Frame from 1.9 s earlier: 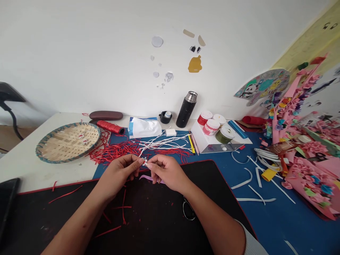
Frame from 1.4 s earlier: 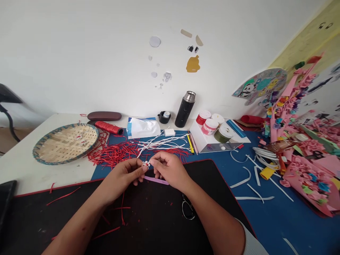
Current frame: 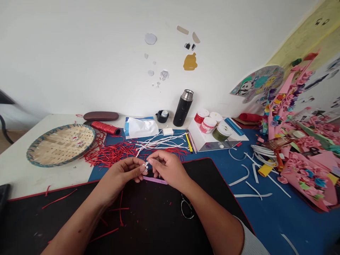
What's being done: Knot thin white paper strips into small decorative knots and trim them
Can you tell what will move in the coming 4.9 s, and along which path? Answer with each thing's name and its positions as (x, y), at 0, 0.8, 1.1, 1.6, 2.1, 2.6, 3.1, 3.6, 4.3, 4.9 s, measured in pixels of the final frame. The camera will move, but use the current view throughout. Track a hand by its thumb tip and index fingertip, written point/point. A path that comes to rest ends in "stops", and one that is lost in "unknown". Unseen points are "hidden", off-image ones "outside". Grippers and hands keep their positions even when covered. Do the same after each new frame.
small white paper knot: (146, 166) (143, 171) (143, 173) (144, 169) (144, 169) (144, 170) (144, 168) stops
left hand: (150, 167)/(148, 167) (144, 172)/(146, 169) (145, 174)/(147, 170) (147, 170)/(147, 166) (146, 170)/(145, 165) (145, 170)/(144, 165) (146, 169)/(145, 163) (148, 167)/(146, 163) (149, 168)/(147, 167) (149, 170)/(146, 167)
right hand: (148, 160)/(147, 161) (143, 165)/(143, 168) (143, 166)/(144, 170) (144, 163)/(144, 167) (145, 165)/(144, 168) (145, 165)/(145, 169) (146, 164)/(145, 166) (146, 163)/(147, 166) (146, 161)/(146, 163) (148, 164)/(147, 164)

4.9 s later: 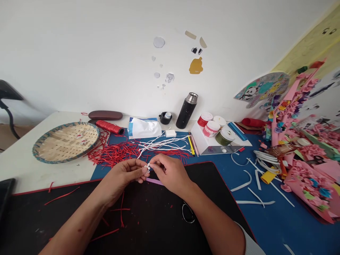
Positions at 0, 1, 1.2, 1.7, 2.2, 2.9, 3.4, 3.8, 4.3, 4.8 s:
left hand: (152, 172)/(149, 168) (154, 172)/(150, 170) (153, 170)/(150, 170) (154, 166)/(149, 168) (149, 164)/(151, 167) (151, 171)/(150, 170) (151, 168)/(149, 171) (151, 170)/(150, 172) (152, 171)/(150, 173) (151, 167)/(149, 168)

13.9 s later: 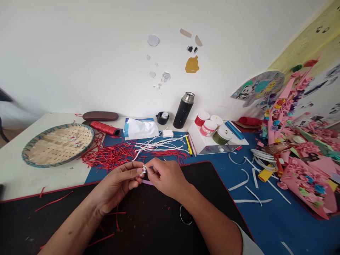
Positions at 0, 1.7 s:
left hand: (144, 173)/(143, 164) (73, 145)/(59, 149)
right hand: (148, 168)/(147, 170) (141, 177)/(137, 177)

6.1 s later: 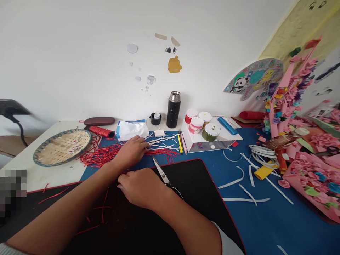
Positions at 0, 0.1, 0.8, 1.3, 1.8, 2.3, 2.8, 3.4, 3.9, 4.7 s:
thin white paper strip: hidden hidden hidden (152, 138) (149, 139) (141, 141) (136, 158) (139, 157) (133, 159) (115, 183)
left hand: (147, 148)/(150, 150) (148, 148)/(150, 150) (146, 142)/(146, 144) (144, 139)/(148, 138) (140, 141)/(141, 142) (131, 148)/(125, 158) (124, 169)/(119, 177) (114, 165)/(114, 170) (105, 159)/(106, 167) (115, 170)/(113, 163)
right hand: (120, 185)/(124, 184) (120, 185)/(124, 184) (121, 187)/(125, 186) (121, 187)/(125, 186) (120, 188)/(125, 186) (115, 189)/(118, 188) (119, 164)/(122, 170) (132, 152)/(129, 161) (128, 154)/(125, 161) (106, 181)/(117, 187)

